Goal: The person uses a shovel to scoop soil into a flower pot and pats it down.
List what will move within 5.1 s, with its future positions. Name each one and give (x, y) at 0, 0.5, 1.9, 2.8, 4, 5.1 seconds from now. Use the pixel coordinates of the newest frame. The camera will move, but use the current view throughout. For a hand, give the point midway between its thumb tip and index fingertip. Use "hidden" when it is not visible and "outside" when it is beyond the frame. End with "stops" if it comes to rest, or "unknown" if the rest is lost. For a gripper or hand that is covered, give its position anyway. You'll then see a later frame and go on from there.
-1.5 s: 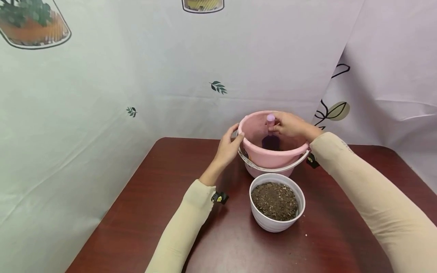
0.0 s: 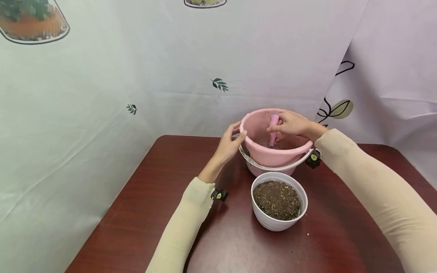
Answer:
purple shovel with pink handle: (272, 136) (270, 134) (295, 123) (308, 178) (310, 195) (309, 203)
left hand: (242, 127) (242, 127) (237, 123) (256, 191) (259, 191) (259, 202)
right hand: (267, 133) (267, 127) (309, 112) (326, 166) (328, 188) (321, 209)

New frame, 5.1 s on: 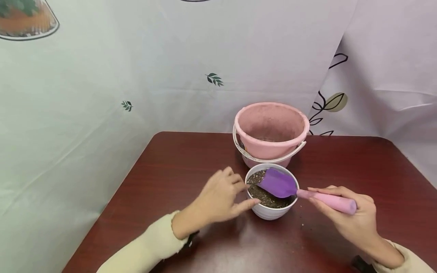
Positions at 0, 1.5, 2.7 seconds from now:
white flower pot: (271, 193) (282, 195) hidden
left hand: (254, 195) (270, 191) unknown

